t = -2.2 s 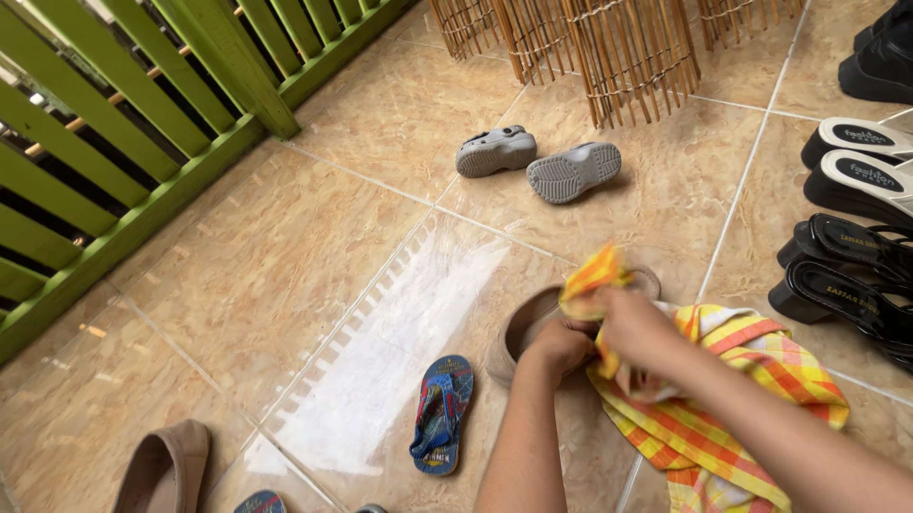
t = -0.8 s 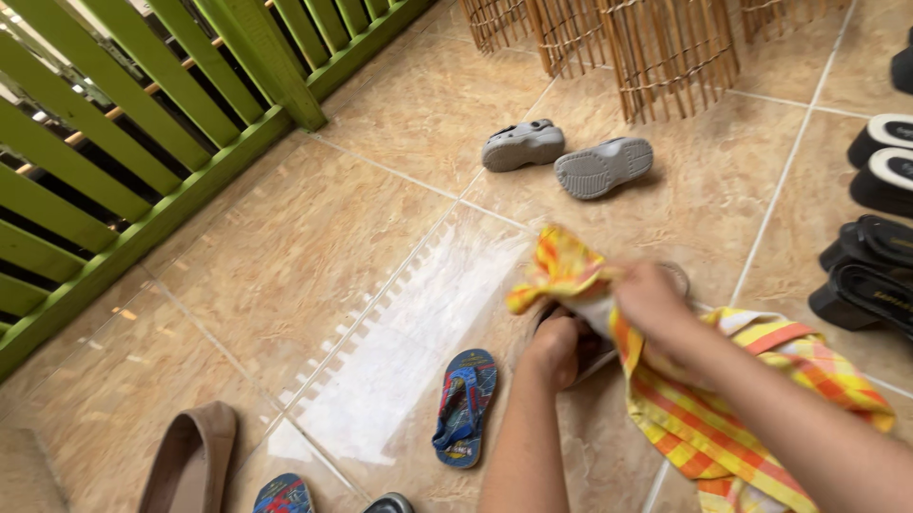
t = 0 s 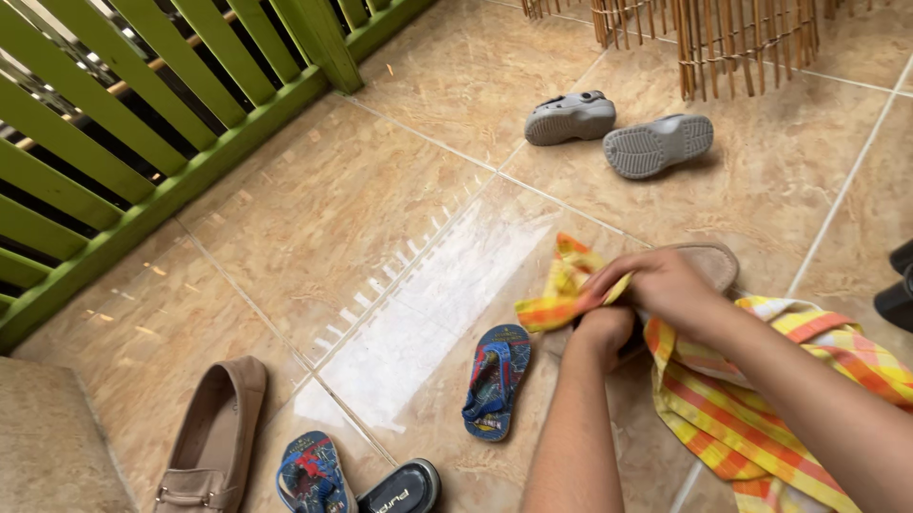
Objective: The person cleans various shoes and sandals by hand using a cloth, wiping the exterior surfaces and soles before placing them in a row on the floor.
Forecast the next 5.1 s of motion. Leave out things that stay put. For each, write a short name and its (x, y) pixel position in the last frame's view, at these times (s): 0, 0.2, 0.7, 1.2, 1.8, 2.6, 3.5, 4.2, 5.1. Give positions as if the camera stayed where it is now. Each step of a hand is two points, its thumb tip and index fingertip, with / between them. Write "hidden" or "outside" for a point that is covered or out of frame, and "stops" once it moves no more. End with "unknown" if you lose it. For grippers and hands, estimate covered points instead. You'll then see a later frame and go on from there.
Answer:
yellow and orange plaid cloth: (742, 392) (776, 425) (827, 459) outside outside outside outside outside outside
beige suede loafer: (642, 302) (594, 322) (624, 305) (860, 337) outside outside stops
beige suede loafer: (211, 442) (211, 442) (211, 442) hidden hidden hidden outside (371, 340) (601, 345)
left hand: (638, 309)/(640, 292) (647, 309)/(643, 294) (624, 329)/(635, 322) (865, 376)/(891, 368) outside (899, 475)/(906, 452) (229, 483)/(220, 459) (462, 333)/(460, 327) (639, 371)/(610, 342)
right hand: (636, 303)/(592, 307) (723, 294)/(677, 262) (819, 392)/(791, 308) outside outside outside (265, 433)/(279, 386) (484, 330)/(488, 269) (757, 358)/(773, 337)

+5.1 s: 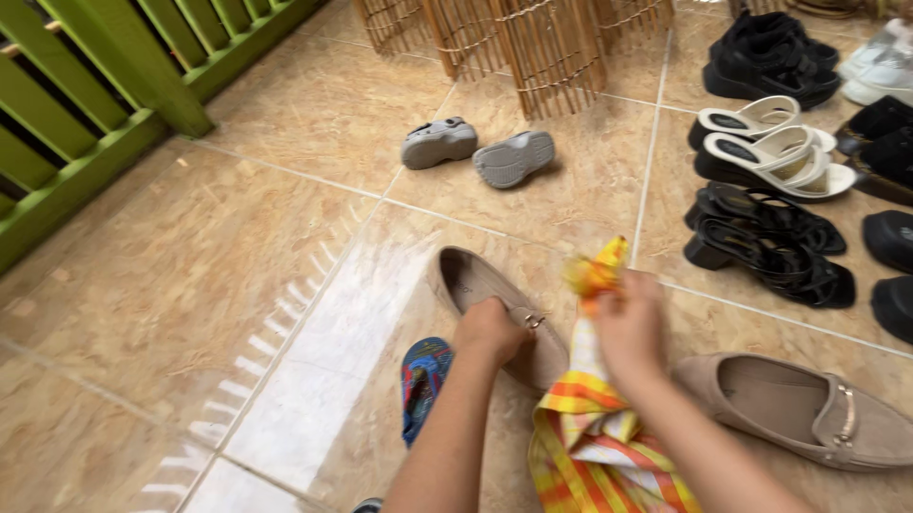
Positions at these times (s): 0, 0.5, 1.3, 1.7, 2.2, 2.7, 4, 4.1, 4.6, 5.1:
yellow and orange plaid cloth: (596, 420) (596, 430) (585, 428) (584, 425) (573, 417) (582, 420) (550, 356) (550, 355) (577, 316) (597, 363)
beige suede loafer: (499, 313) (487, 321) (569, 300) (559, 301) (549, 291) (566, 303) (507, 262) (500, 256) (550, 270) (492, 262)
left hand: (533, 334)/(504, 318) (526, 307)/(504, 312) (518, 341)/(510, 341) (524, 348)/(522, 332) (524, 353)/(521, 320) (513, 334)/(506, 317) (539, 261)/(543, 251) (519, 245)/(521, 238) (531, 257)/(565, 232) (540, 279)/(513, 278)
right hand: (609, 295)/(615, 277) (613, 337)/(608, 332) (534, 352)/(529, 331) (550, 328)/(562, 301) (539, 299)/(543, 302) (541, 353)/(548, 361) (572, 322)/(564, 286) (581, 345)/(568, 310) (596, 282)/(599, 242) (647, 307)/(638, 316)

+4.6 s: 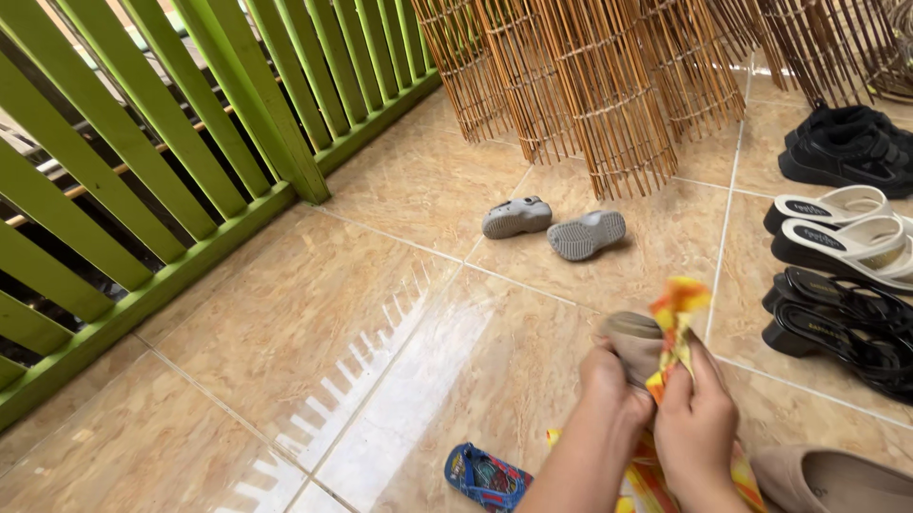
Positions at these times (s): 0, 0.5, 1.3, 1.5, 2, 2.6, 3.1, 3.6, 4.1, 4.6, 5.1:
yellow and orange plaid cloth: (668, 399) (679, 451) (649, 456) (631, 468) (643, 468) (674, 458) (636, 472) (679, 443) stops
beige suede loafer: (835, 482) (835, 482) (835, 482) (835, 482) (835, 482) (835, 482) (835, 482) (835, 482) (835, 482) outside outside
beige suede loafer: (631, 349) (575, 336) (564, 380) (547, 388) (553, 387) (557, 391) (563, 391) (610, 337) (850, 380) (880, 432) outside
left hand: (611, 334)/(647, 314) (623, 358)/(595, 354) (562, 431)/(564, 388) (569, 439)/(575, 387) (563, 420)/(579, 383) (594, 370)/(583, 371) (593, 360)/(605, 362) (641, 324)/(603, 314) (889, 372)/(832, 350) outside/(889, 419) (901, 493)/(879, 477)
right hand: (682, 367)/(684, 329) (734, 399)/(724, 407) (562, 374)/(559, 360) (588, 348)/(578, 342) (612, 361)/(610, 347) (684, 366)/(676, 353) (647, 422)/(627, 400) (727, 429)/(699, 406) outside outside outside

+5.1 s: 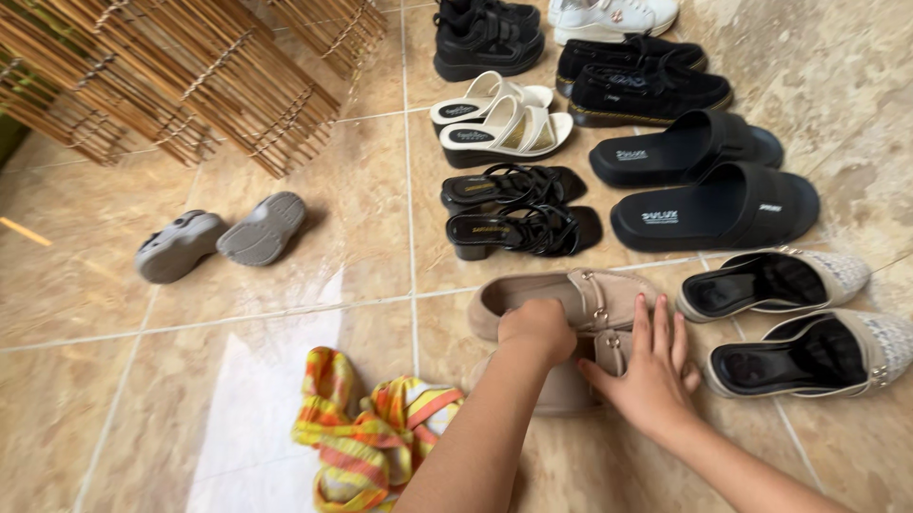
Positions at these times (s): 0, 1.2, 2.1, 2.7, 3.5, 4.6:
yellow and orange plaid cloth: (368, 435) (368, 435) (368, 435) (368, 435) (400, 451) (389, 470)
beige suede loafer: (571, 378) (505, 382) stops
beige suede loafer: (564, 304) (468, 336) stops
grey patterned pointed mule with bow: outside outside outside outside (261, 440) (312, 379)
left hand: (562, 332)/(554, 324) outside outside outside (179, 441)/(233, 422) (274, 386)/(324, 370)
right hand: (582, 370)/(645, 296) (230, 505)/(243, 403) outside outside (376, 455)/(373, 373) (329, 395)/(321, 390)

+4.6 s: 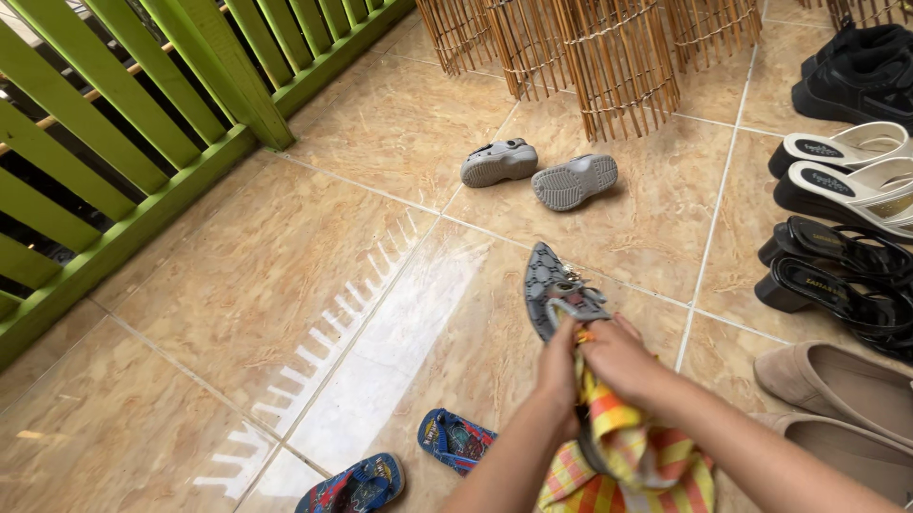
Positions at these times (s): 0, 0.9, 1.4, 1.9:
yellow and orange plaid cloth: (628, 442) (630, 408) (645, 401) (635, 397)
grey patterned pointed mule with bow: (568, 321) (517, 321) (549, 327) (546, 322)
left hand: (574, 312)/(612, 323) (514, 314)/(496, 305) (519, 328)/(519, 308) (554, 355)/(540, 343)
right hand: (586, 343)/(572, 334) (643, 348)/(621, 336) (661, 319)/(664, 322) (631, 281)/(647, 239)

